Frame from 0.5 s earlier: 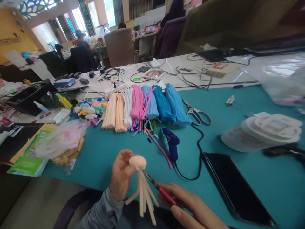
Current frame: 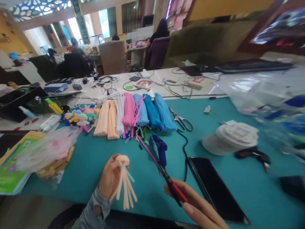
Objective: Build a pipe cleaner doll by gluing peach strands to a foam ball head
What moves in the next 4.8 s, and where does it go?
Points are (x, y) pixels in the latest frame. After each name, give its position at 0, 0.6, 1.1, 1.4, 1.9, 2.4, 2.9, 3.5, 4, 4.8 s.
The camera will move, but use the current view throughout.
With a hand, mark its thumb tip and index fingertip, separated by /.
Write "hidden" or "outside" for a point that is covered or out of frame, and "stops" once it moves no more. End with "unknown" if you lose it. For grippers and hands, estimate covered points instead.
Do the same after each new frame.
peach pipe cleaner doll: (123, 170) (122, 155) (119, 153) (120, 152) (123, 157) (127, 170) (132, 173) (138, 177) (136, 179) (134, 181)
red-handled pliers: (173, 186) (183, 120) (178, 117) (177, 117) (170, 119) stops
left hand: (119, 159)/(119, 155) (119, 147)/(120, 143) (117, 145)/(118, 142) (117, 144)/(117, 141) (119, 152)/(115, 143) (125, 166)/(116, 152) (131, 170)/(120, 156) (125, 167)/(124, 160) (130, 174)/(125, 161) (129, 176)/(124, 157)
right hand: (184, 196)/(168, 175) (179, 126)/(180, 124) (178, 121)/(183, 119) (175, 119)/(178, 118) (150, 143)/(150, 145) (133, 169)/(129, 170) (133, 170)/(132, 175) (138, 167)/(140, 174) unknown

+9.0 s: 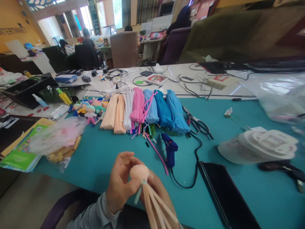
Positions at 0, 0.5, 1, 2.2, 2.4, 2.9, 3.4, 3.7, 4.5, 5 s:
peach pipe cleaner doll: (143, 182) (144, 182) (146, 181) (159, 174) (154, 174) (149, 176) (146, 179) (140, 175) (136, 172) (136, 174)
left hand: (142, 176)/(131, 155) (142, 178)/(134, 156) (141, 185)/(135, 157) (137, 167)/(133, 157) (139, 166)/(134, 156) (141, 165)/(135, 153) (137, 173)/(133, 158) (141, 174)/(133, 159) (132, 161)/(134, 160) (133, 163)/(136, 164)

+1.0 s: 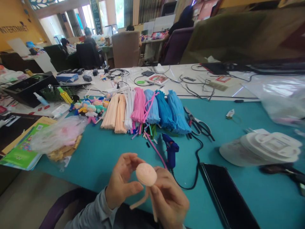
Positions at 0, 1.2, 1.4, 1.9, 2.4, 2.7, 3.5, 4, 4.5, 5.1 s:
peach pipe cleaner doll: (147, 182) (160, 175) (155, 175) (149, 176) (146, 179) (140, 175) (137, 172) (136, 175) (130, 172) (116, 155)
left hand: (142, 185)/(136, 157) (138, 168)/(134, 157) (140, 167)/(135, 156) (142, 165)/(136, 153) (137, 173)/(134, 158) (142, 174)/(134, 159) (133, 161)/(135, 160) (134, 163)/(136, 164) (129, 162)/(135, 165) (117, 149)/(121, 149)
right hand: (149, 181)/(150, 189) (160, 166)/(161, 168) (153, 167)/(153, 166) (146, 166)/(142, 161) (149, 173)/(150, 184) (142, 172)/(142, 180) (144, 171)/(144, 165) (144, 171)/(141, 164) (150, 170)/(144, 163) (153, 168)/(151, 182)

